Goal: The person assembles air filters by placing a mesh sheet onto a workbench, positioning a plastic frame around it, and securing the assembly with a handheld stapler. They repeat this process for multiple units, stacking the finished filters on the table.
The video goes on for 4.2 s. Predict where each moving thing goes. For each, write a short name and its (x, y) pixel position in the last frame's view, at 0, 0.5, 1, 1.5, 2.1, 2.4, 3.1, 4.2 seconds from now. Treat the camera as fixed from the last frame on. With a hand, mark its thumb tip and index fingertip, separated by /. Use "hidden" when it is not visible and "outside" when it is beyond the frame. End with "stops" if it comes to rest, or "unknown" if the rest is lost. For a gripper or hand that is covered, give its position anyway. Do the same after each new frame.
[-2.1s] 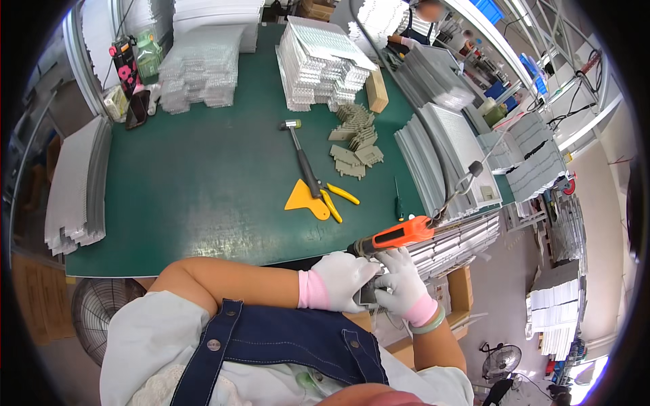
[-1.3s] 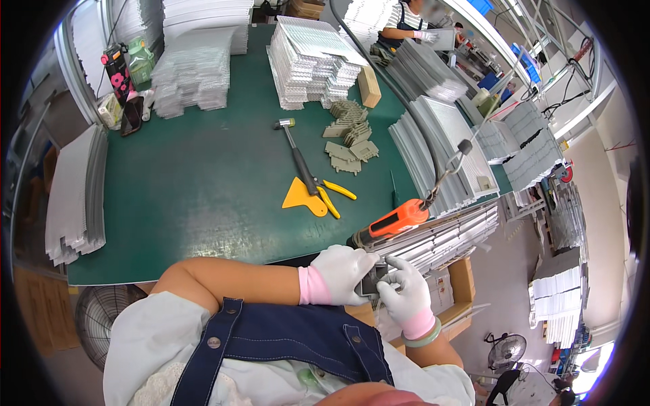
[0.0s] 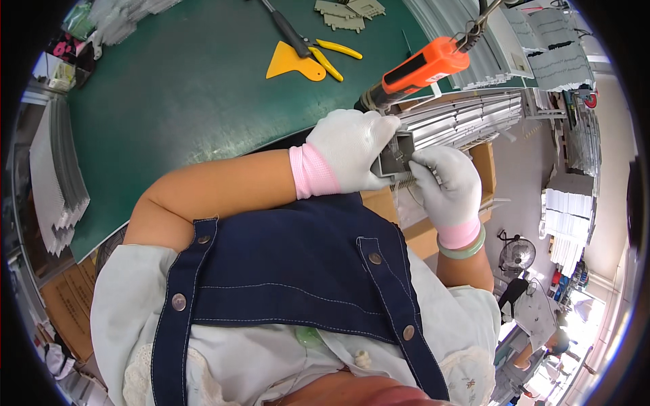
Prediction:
right hand: (415, 166)/(419, 159) (410, 174)/(403, 163) (401, 163)/(401, 155) (406, 162)/(408, 143) (402, 163)/(402, 150) (400, 158)/(399, 149) (401, 156)/(399, 149) (412, 171)/(406, 157)

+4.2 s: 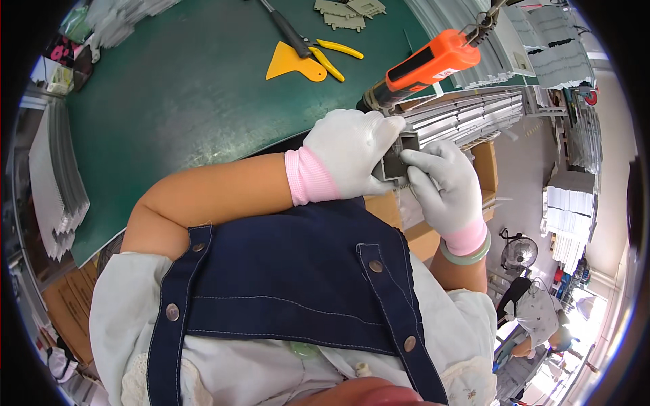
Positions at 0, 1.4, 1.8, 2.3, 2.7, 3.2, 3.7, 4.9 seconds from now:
small gray open-ended box: (398, 155) (388, 174) (393, 166) (393, 164) (393, 163) (394, 165) (391, 173) (391, 164)
orange electric screwdriver: (419, 69) (424, 82) (423, 76) (421, 73) (419, 71) (423, 74) (426, 80) (416, 77)
left hand: (392, 179)/(398, 124) (382, 192)/(396, 136) (389, 185)/(398, 132) (387, 182)/(397, 130) (383, 183)/(396, 129) (382, 185)/(396, 132) (388, 188)/(397, 137) (377, 182)/(394, 131)
right hand: (415, 173)/(409, 158) (404, 168)/(404, 160) (409, 173)/(412, 167) (409, 173)/(407, 160) (412, 179)/(406, 161) (407, 181)/(401, 170) (407, 167)/(402, 151) (406, 183)/(400, 163)

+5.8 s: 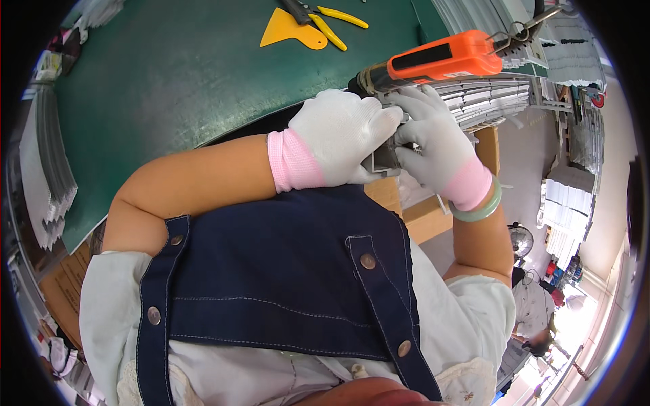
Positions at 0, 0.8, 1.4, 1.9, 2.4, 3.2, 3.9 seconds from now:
small gray open-ended box: (385, 152) (395, 143) (395, 140) (399, 141) (384, 154) (392, 144) (395, 145)
orange electric screwdriver: (431, 61) (431, 50) (429, 44) (431, 45) (430, 65) (430, 52) (431, 51)
left hand: (383, 168)/(398, 116) (379, 161)/(401, 105) (383, 162)/(400, 105) (384, 161)/(403, 103) (377, 168)/(396, 117) (381, 160)/(403, 106) (379, 160)/(398, 106)
right hand: (400, 150)/(399, 141) (401, 172)/(400, 136) (415, 145)/(416, 129) (422, 170)/(417, 150) (399, 154)/(398, 146) (407, 156)/(407, 143) (417, 178)/(406, 150)

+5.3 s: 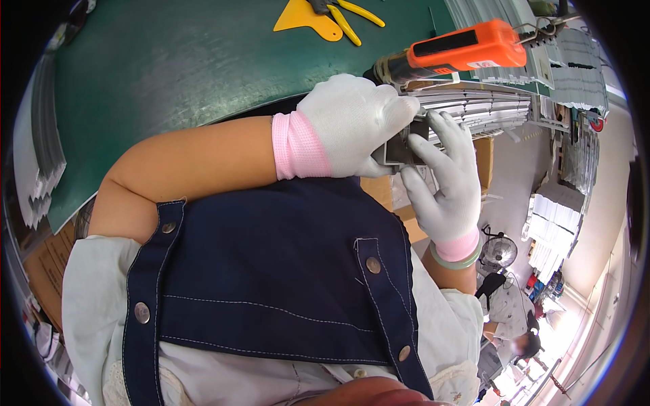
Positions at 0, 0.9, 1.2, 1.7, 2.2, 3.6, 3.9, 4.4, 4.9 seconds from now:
small gray open-ended box: (403, 142) (406, 144) (408, 142) (393, 153) (402, 146) (408, 139) (397, 153) (402, 145) (404, 144)
orange electric screwdriver: (451, 53) (455, 56) (453, 53) (447, 71) (452, 61) (449, 48) (455, 67) (450, 57) (451, 54)
left hand: (384, 157)/(414, 106) (384, 159)/(416, 108) (390, 162)/(416, 105) (379, 165)/(408, 118) (387, 160)/(410, 110) (389, 159)/(415, 104) (385, 166)/(415, 115) (388, 163)/(414, 110) (386, 159)/(418, 107)
right hand: (411, 171)/(414, 140) (416, 167)/(419, 147) (423, 169)/(430, 143) (410, 150)/(406, 138) (422, 157)/(420, 147) (436, 154)/(438, 135) (416, 151)/(413, 136) (417, 153)/(419, 147) (414, 163)/(412, 149)

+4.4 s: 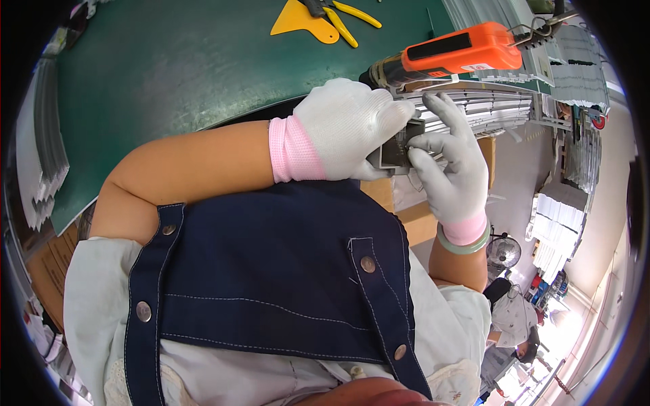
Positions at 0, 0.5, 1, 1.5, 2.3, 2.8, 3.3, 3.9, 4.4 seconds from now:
orange electric screwdriver: (445, 55) (446, 53) (448, 55) (447, 52) (450, 59) (451, 52) (453, 61) (454, 68) (451, 60)
right hand: (414, 153)/(415, 146) (411, 163)/(409, 149) (403, 179)/(412, 142) (416, 169)/(416, 145) (414, 164)/(413, 147) (421, 154)/(416, 139) (416, 155)/(415, 145) stops

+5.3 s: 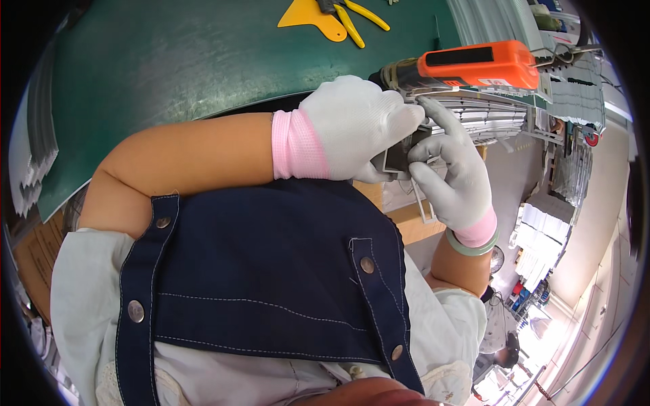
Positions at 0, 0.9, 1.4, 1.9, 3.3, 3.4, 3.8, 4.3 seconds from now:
small gray open-ended box: (402, 153) (403, 150) (405, 146) (476, 149) hidden hidden hidden hidden
orange electric screwdriver: (460, 68) (457, 63) (456, 57) (537, 37) hidden hidden hidden hidden
left hand: (385, 165)/(412, 116) (388, 167)/(411, 115) (389, 165)/(412, 113) (451, 184)/(491, 107) (26, 161)/(21, 166) unknown
right hand: (417, 172)/(420, 160) (420, 167)/(403, 147) (426, 151)/(426, 143) (506, 35)/(495, 1) (274, 68)/(285, 36) (267, 70)/(275, 38) (262, 84)/(265, 53) (311, 47)/(333, 14)

